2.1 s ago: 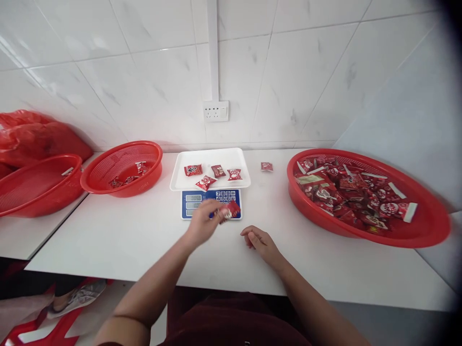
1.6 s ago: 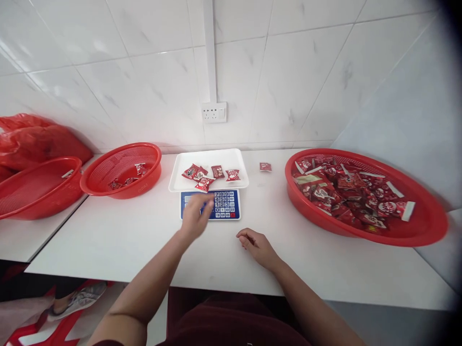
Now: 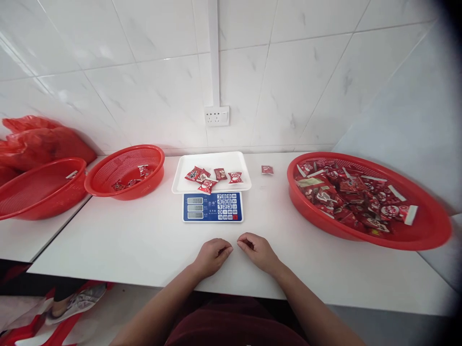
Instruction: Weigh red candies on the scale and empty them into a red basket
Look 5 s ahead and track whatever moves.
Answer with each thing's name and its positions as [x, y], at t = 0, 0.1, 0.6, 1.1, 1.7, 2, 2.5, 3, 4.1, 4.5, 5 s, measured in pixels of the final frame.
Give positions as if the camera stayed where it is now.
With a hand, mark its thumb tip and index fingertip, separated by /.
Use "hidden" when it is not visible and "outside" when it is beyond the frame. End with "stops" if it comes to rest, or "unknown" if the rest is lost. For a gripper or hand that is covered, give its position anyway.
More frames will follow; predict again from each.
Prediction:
red and white candy packet: [207, 185] [207, 185] [207, 185] [207, 185] [208, 176] [210, 176] [205, 171] [202, 163] [201, 169] [202, 171] [201, 177]
left hand: [230, 248]/[233, 252] [231, 248]/[233, 252] [230, 248]/[233, 252] [212, 208]/[212, 207] [211, 178]/[210, 169] [214, 176]/[209, 166] [212, 173]/[208, 170] [207, 164]/[205, 161] [202, 169]/[199, 156] [205, 166]/[199, 155] [196, 171]/[198, 162]

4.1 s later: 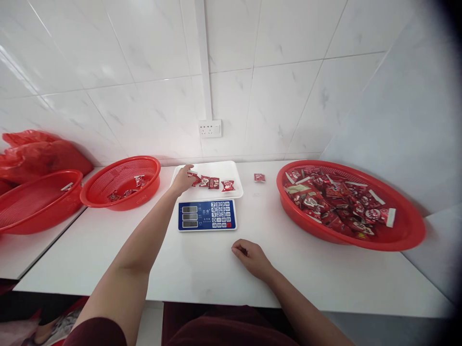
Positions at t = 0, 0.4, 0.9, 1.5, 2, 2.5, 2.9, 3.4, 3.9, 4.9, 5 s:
red and white candy packet: [195, 179] [196, 180] [195, 186] [195, 186] [195, 186] [195, 186] [195, 186] [190, 190] stops
dark-patterned red candy packet: hidden hidden [192, 178] [189, 173] [181, 172] [181, 175] [196, 176] stops
left hand: [196, 178]/[194, 167] [199, 176]/[193, 165] [190, 180]/[192, 172] [188, 178]/[190, 167] [184, 175]/[178, 161] [184, 176]/[177, 164] [193, 177]/[191, 171] [195, 186]/[194, 171] [219, 244]/[226, 237] [229, 191]/[228, 181] [230, 192]/[232, 184]

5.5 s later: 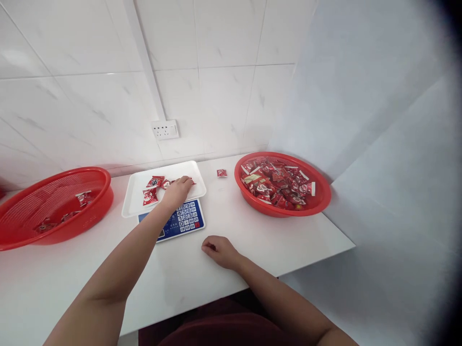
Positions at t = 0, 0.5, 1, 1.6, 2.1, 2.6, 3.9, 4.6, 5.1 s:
red candy packet with white ends: [191, 184] [220, 220] [226, 245] [226, 246] [224, 248] [221, 246] [214, 236] stops
flat red candy packet: hidden hidden hidden [258, 173] [173, 194] stops
left hand: [190, 184]/[192, 185] [215, 211]/[212, 216] [220, 235]/[219, 239] [219, 236]/[219, 240] [217, 239]/[217, 242] [214, 238]/[215, 241] [218, 238]/[214, 238] [217, 236]/[212, 234] [211, 231]/[211, 236]
right hand: [204, 249]/[203, 251] [232, 226]/[228, 228] [276, 188]/[268, 182] [260, 170]/[260, 172] [185, 187]/[183, 180] [219, 229]/[218, 229] [217, 232]/[215, 233] [215, 240]/[214, 229] [213, 241]/[213, 230]

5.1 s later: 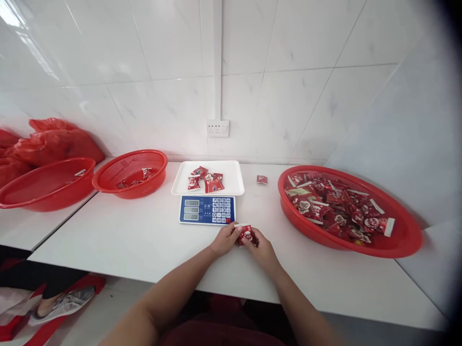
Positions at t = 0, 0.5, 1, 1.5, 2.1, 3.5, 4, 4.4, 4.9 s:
red candy packet with white ends: [245, 234] [247, 239] [241, 236] [229, 240] [220, 248] [225, 243] stops
left hand: [242, 228]/[241, 234] [243, 231]/[244, 238] [238, 235]/[239, 239] [226, 237]/[226, 240] [221, 241]/[222, 244] [227, 244]/[226, 248] stops
right hand: [242, 239]/[243, 230] [243, 237]/[241, 236] [238, 240]/[237, 237] [226, 244]/[223, 239] [224, 238]/[228, 246] [228, 236]/[232, 246] [226, 238]/[231, 246] stops

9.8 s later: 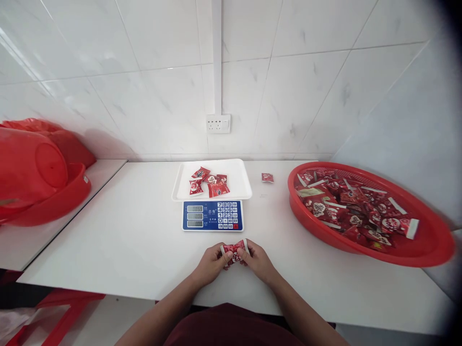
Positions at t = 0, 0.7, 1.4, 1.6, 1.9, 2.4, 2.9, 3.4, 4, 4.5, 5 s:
red and white candy packet: [196, 186] [196, 186] [196, 186] [196, 186] [196, 186] [197, 184] [129, 162] hidden hidden hidden hidden
dark-patterned red candy packet: [201, 174] [201, 174] [201, 174] [201, 174] [201, 174] [201, 174] [201, 174] [201, 174] [205, 173] [165, 161] [132, 181]
red candy packet with white ends: [235, 251] [200, 202] [181, 205] [228, 244] [235, 250] stops
left hand: [233, 251]/[231, 257] [200, 209]/[199, 206] [182, 212]/[182, 208] [225, 248]/[227, 242] [223, 238]/[222, 227] [203, 187]/[197, 176] [137, 165]/[125, 156] [168, 165]/[165, 158] [205, 175]/[205, 169] [167, 165]/[166, 158] [136, 172]/[128, 166]
right hand: [237, 248]/[238, 253] [237, 250]/[235, 249] [235, 254]/[233, 248] [237, 262]/[233, 237] [234, 255]/[229, 243] stops

